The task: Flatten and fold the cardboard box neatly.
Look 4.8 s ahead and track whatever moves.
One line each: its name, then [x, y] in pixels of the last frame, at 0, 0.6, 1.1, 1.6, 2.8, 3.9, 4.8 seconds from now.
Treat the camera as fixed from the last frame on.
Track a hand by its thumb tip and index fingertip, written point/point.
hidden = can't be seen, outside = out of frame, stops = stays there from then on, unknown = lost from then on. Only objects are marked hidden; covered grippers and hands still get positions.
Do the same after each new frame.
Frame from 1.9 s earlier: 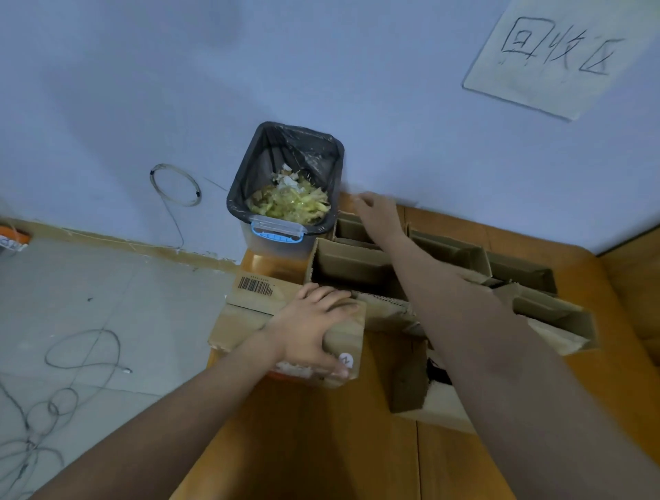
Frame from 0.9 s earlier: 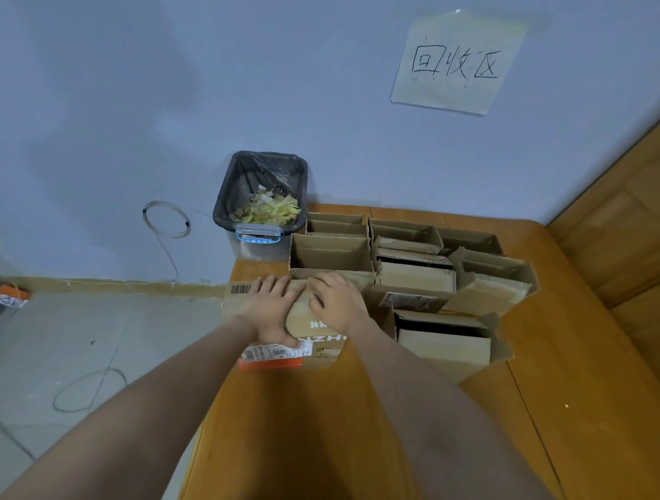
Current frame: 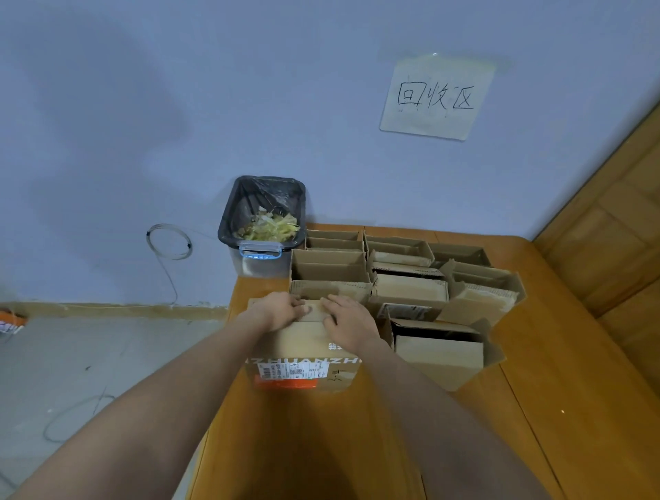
printed cardboard box with orange label: [304, 345] [298, 345] [300, 342] [304, 332] stops
left hand: [311, 308]/[302, 299] [313, 372]/[301, 299] [317, 377]/[307, 298] [317, 377]/[303, 294] [306, 345]/[291, 305] [253, 308]/[249, 277] [300, 336]/[298, 284]
right hand: [327, 313]/[322, 295] [315, 349]/[313, 309] [315, 362]/[316, 343] [308, 307]/[314, 278] [322, 324]/[316, 291] [350, 301]/[351, 274] [316, 342]/[307, 276]

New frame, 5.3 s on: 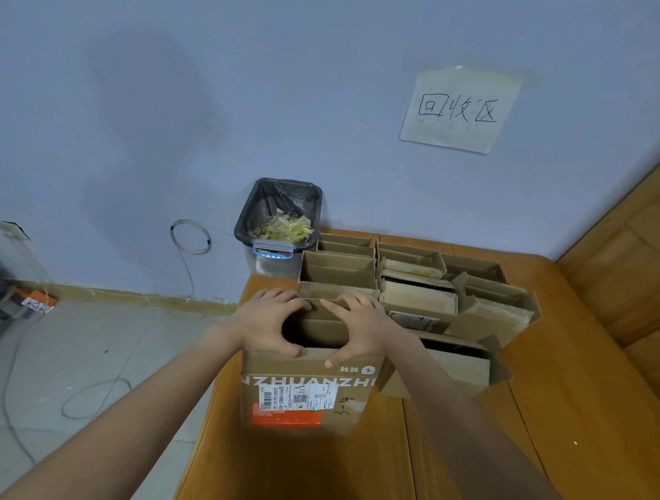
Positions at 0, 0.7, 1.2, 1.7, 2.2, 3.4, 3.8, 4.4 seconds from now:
printed cardboard box with orange label: [310, 371] [313, 409] [318, 396] [332, 408] [314, 422] [319, 396] [320, 396] [320, 403]
left hand: [305, 352]/[309, 305] [311, 331]/[305, 325] [305, 392]/[294, 349] [336, 414]/[327, 371] [303, 444]/[312, 401] [315, 399]/[309, 371] [314, 392]/[307, 361] [295, 402]/[257, 365]
right hand: [323, 362]/[321, 295] [330, 341]/[334, 321] [335, 373]/[340, 344] [367, 387]/[372, 359] [353, 404]/[363, 375] [352, 383]/[362, 360] [352, 384]/[361, 358] [351, 391]/[370, 367]

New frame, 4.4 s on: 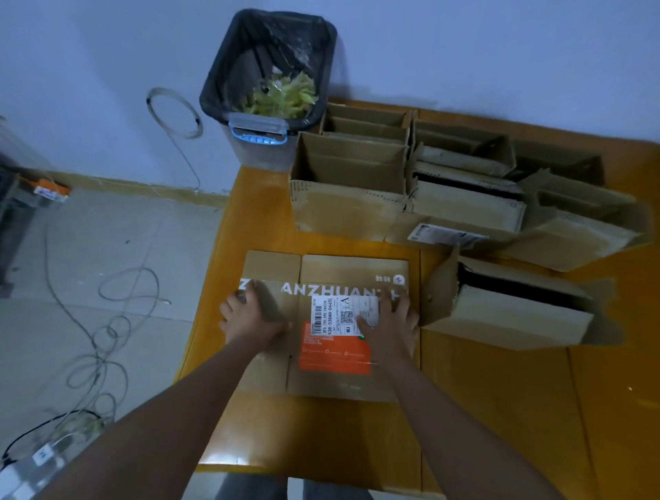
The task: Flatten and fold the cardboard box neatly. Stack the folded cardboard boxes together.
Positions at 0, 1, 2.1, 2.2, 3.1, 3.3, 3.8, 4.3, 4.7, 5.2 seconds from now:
printed cardboard box with orange label: [320, 326] [374, 239] [651, 93] [642, 90] [531, 75] [514, 72] [468, 107] [438, 162] [433, 170] [437, 167]
left hand: [291, 323]/[247, 281] [340, 260]/[276, 190] outside outside [580, 13]/outside [547, 16]/outside [473, 79]/[460, 46] [442, 131]/[426, 97] [439, 152]/[421, 118] [441, 146]/[432, 130]
right hand: [358, 315]/[385, 289] [484, 248]/[510, 219] outside outside outside [649, 15]/outside [554, 77]/[579, 45] [508, 134]/[522, 112] [496, 151]/[505, 129] [505, 144]/[503, 132]

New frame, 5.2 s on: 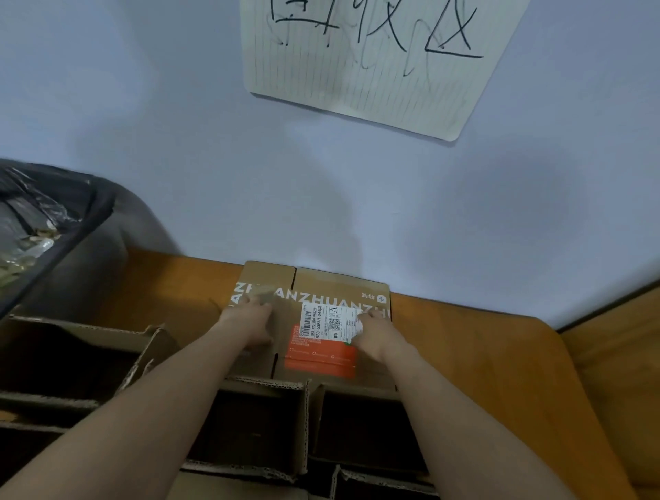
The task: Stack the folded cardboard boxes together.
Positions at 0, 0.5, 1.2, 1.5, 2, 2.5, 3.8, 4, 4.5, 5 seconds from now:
printed cardboard box with orange label: [309, 328] [321, 314] [309, 303] stops
left hand: [268, 338]/[266, 310] [284, 339]/[292, 301] outside outside outside unknown
right hand: [355, 337]/[359, 314] [390, 339]/[385, 314] outside outside outside unknown

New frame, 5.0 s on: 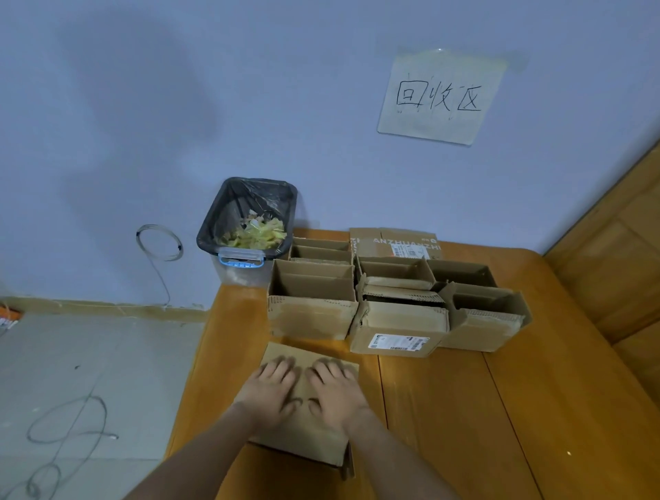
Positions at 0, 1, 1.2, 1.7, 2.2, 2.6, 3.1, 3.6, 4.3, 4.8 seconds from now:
plain brown cardboard box: [304, 405] [299, 400] [296, 378] [295, 358] [317, 375] [310, 374] [310, 374] [313, 375] [314, 376] [318, 376]
left hand: [300, 397]/[298, 362] [292, 406]/[279, 345] [286, 381]/[285, 317] [286, 393]/[325, 348] [319, 373]/[322, 372] [320, 370]/[324, 367] [321, 368]/[325, 367] [322, 370]/[324, 368] [323, 368]/[326, 368] [325, 369]/[328, 364]
right hand: [308, 397]/[306, 364] [274, 387]/[276, 340] [273, 362]/[285, 312] [323, 373]/[334, 349] [329, 417]/[337, 404] [335, 385]/[339, 353] [344, 390]/[339, 374] [345, 382]/[341, 381] [352, 393]/[353, 403] [347, 399]/[352, 388]

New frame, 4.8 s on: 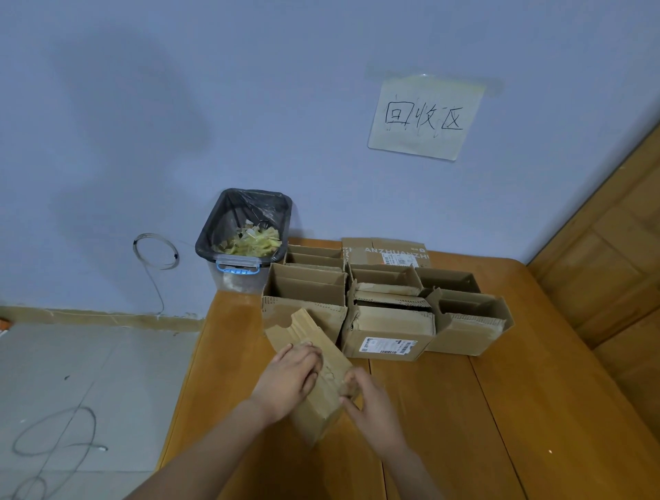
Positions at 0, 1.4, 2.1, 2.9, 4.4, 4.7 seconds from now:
plain brown cardboard box: [311, 373] [347, 423] [350, 426] [327, 421] [325, 440] [325, 440]
strip of packing tape: hidden [302, 397] [314, 396] [334, 398] hidden hidden
left hand: [317, 367]/[321, 363] [317, 429]/[316, 369] [325, 429]/[324, 370] [300, 434]/[300, 376] [282, 460]/[300, 392] [280, 460]/[300, 393]
right hand: [338, 396]/[343, 385] [310, 410]/[300, 407] [329, 413]/[320, 409] [344, 388]/[348, 394] [296, 426]/[296, 418] [295, 427]/[297, 420]

